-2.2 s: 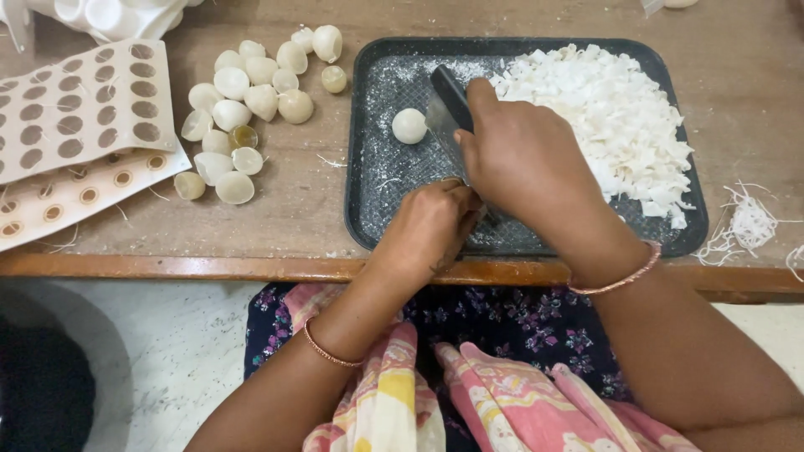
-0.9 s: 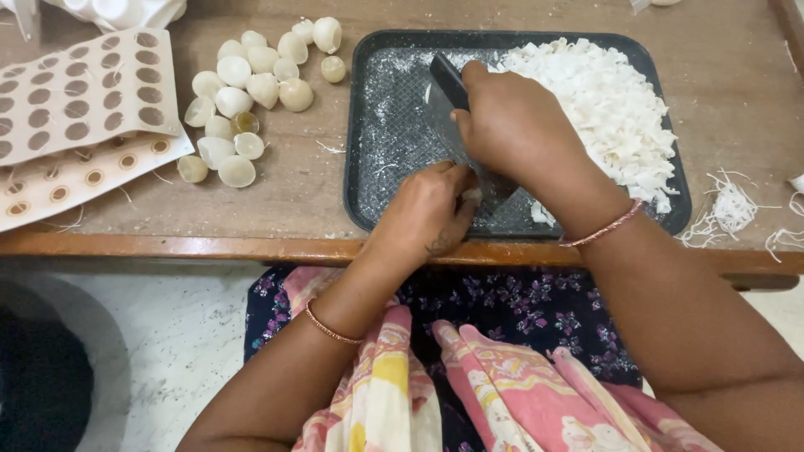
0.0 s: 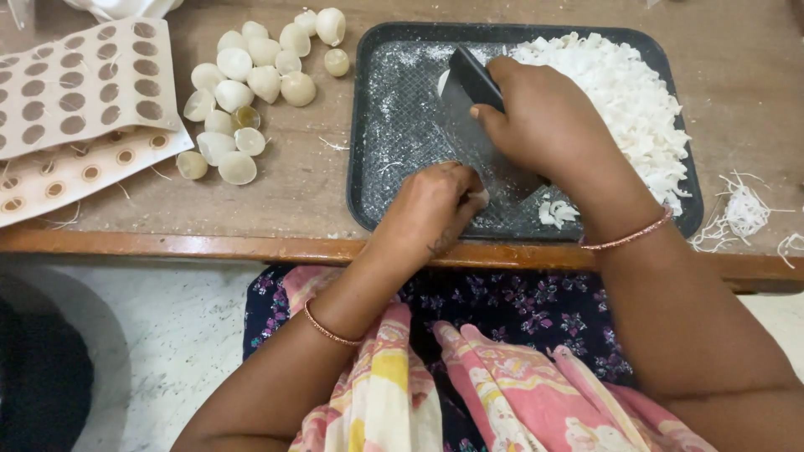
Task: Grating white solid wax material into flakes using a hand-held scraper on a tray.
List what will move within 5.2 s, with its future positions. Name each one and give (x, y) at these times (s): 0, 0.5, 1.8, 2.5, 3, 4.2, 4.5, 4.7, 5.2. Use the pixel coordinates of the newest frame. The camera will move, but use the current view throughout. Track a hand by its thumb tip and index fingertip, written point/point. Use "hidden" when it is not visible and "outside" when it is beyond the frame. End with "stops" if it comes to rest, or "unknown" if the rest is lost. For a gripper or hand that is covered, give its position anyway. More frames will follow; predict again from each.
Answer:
metal scraper with black handle: (475, 119) (495, 118) (484, 112) (486, 111) (460, 109) (454, 105) (481, 116) (497, 110) (451, 106)
right hand: (478, 111)/(501, 94) (498, 109)/(525, 92) (491, 107)/(514, 85) (493, 99)/(515, 71) (469, 114)/(487, 93) (464, 111)/(484, 89) (488, 103)/(509, 88) (499, 101)/(522, 80) (456, 124)/(477, 98)

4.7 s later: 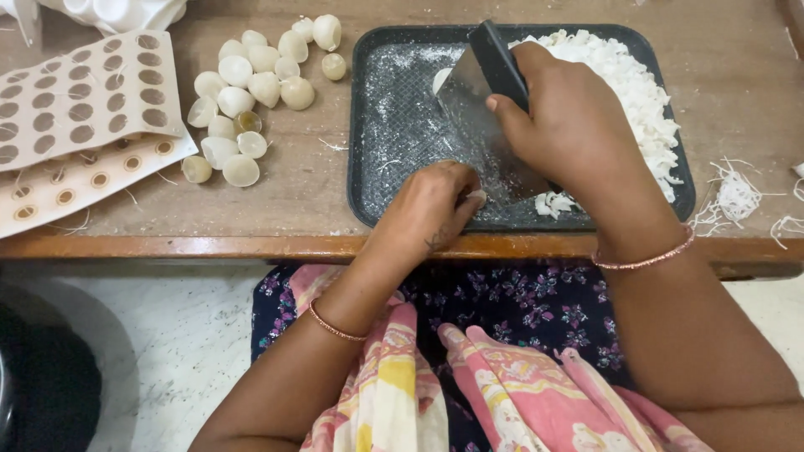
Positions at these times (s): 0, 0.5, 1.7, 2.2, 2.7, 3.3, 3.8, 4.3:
metal scraper with black handle: (492, 110) (447, 108) (487, 109) (444, 109) (487, 115) (464, 121) (479, 112) (449, 104)
right hand: (494, 102)/(517, 80) (452, 125)/(472, 99) (490, 98)/(510, 72) (453, 119)/(471, 91) (490, 108)/(509, 83) (472, 136)/(486, 96) (487, 117)/(514, 88) (455, 120)/(475, 89)

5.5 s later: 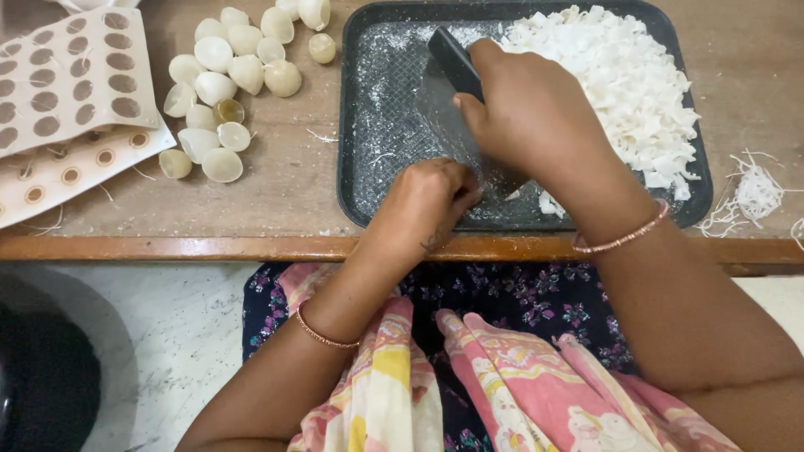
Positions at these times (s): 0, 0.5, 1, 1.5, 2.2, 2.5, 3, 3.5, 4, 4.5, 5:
metal scraper with black handle: (460, 107) (502, 108) (470, 110) (477, 98) (423, 101) (461, 111) (405, 96) (449, 119) (432, 108) (449, 124) (421, 108)
small white wax chunk: (477, 191) (478, 189) (450, 182) (462, 185) (466, 189) (467, 190) stops
left hand: (474, 194)/(469, 187) (477, 193)/(468, 187) (456, 179)/(456, 160) (455, 193)/(459, 178) (463, 192)/(460, 190) (463, 196)/(459, 187) (459, 197)/(461, 190) (454, 201)/(455, 187) (453, 200)/(458, 186) (458, 202)/(453, 194) (456, 197)/(459, 186)
right hand: (464, 100)/(487, 72) (510, 89)/(529, 56) (473, 110)/(494, 84) (480, 98)/(506, 68) (429, 109)/(444, 78) (466, 108)/(487, 82) (414, 119)/(426, 83) (458, 126)/(475, 87) (435, 102)/(450, 78) (458, 131)/(479, 91) (427, 107)/(437, 84)

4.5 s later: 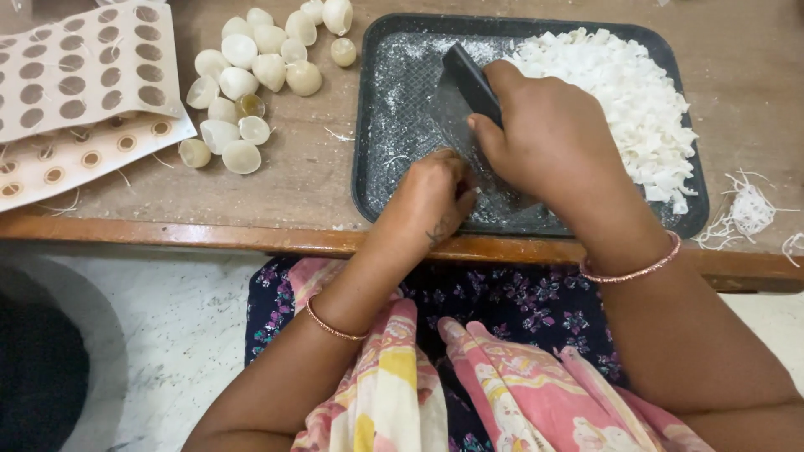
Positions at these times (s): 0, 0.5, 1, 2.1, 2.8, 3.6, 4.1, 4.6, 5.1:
metal scraper with black handle: (469, 116) (441, 99) (477, 116) (463, 111) (479, 111) (463, 121) (453, 114) (449, 122) (492, 110)
right hand: (477, 123)/(499, 85) (447, 98)/(457, 77) (484, 118)/(509, 86) (471, 120)/(492, 94) (489, 115)/(512, 90) (472, 131)/(491, 104) (463, 119)/(478, 90) (457, 134)/(477, 108) (490, 103)/(502, 75)

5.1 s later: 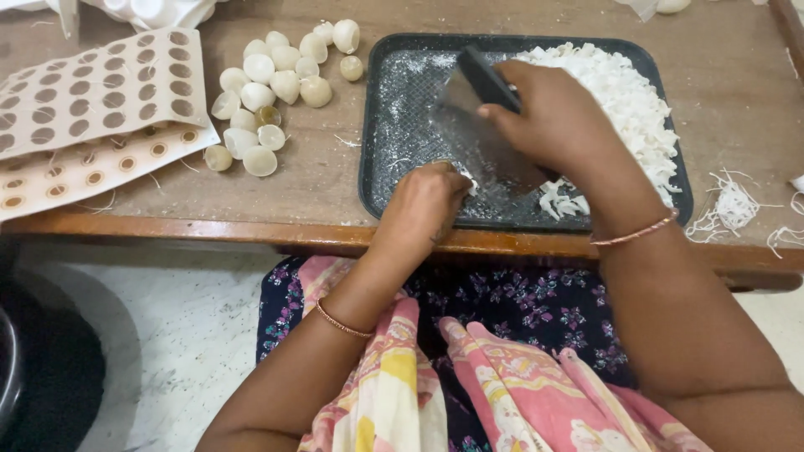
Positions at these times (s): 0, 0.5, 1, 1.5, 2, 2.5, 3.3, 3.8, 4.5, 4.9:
metal scraper with black handle: (484, 119) (439, 208) (462, 207) (505, 112) (542, 105) (502, 126) (487, 121) (451, 114) (453, 113) (444, 116)
dome-shaped white wax piece: (461, 88) (461, 88) (471, 92) (423, 82) (443, 165) (447, 174) (469, 191) stops
left hand: (460, 192)/(469, 186) (401, 139)/(399, 120) (472, 117)/(478, 63) (436, 98)/(422, 66) (441, 182)/(448, 146) (448, 191)/(447, 153) (469, 204)/(466, 180) (468, 204)/(465, 184) (469, 204)/(467, 184) (474, 208)/(466, 176)
right hand: (482, 113)/(492, 89) (474, 225)/(458, 195) (455, 248)/(428, 214) (506, 103)/(511, 63) (539, 93)/(557, 67) (509, 125)/(532, 104) (492, 118)/(513, 90) (458, 122)/(479, 98) (449, 99)/(465, 81) (448, 110)/(456, 91)

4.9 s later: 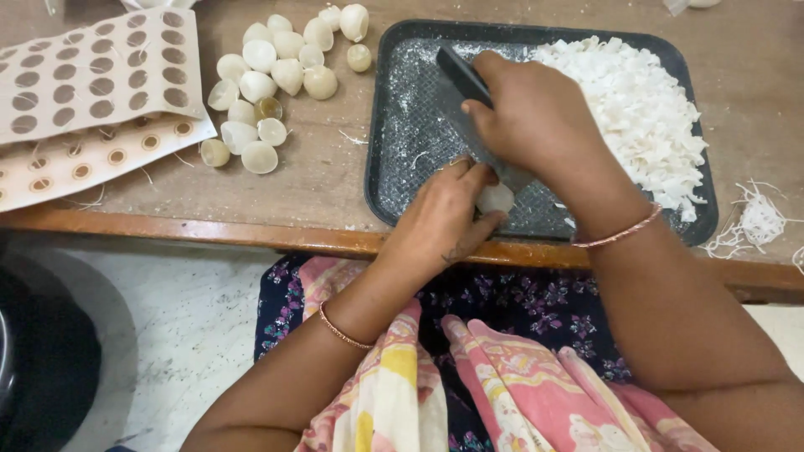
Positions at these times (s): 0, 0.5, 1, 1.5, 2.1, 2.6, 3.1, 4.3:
metal scraper with black handle: (467, 113) (511, 114) (465, 102) (470, 105) (491, 109) (497, 109) (471, 116) (523, 123)
right hand: (472, 107)/(481, 86) (514, 107)/(541, 78) (471, 117)/(500, 93) (471, 98)/(495, 71) (490, 96)/(515, 73) (503, 98)/(529, 71) (467, 100)/(475, 66) (527, 121)/(552, 90)

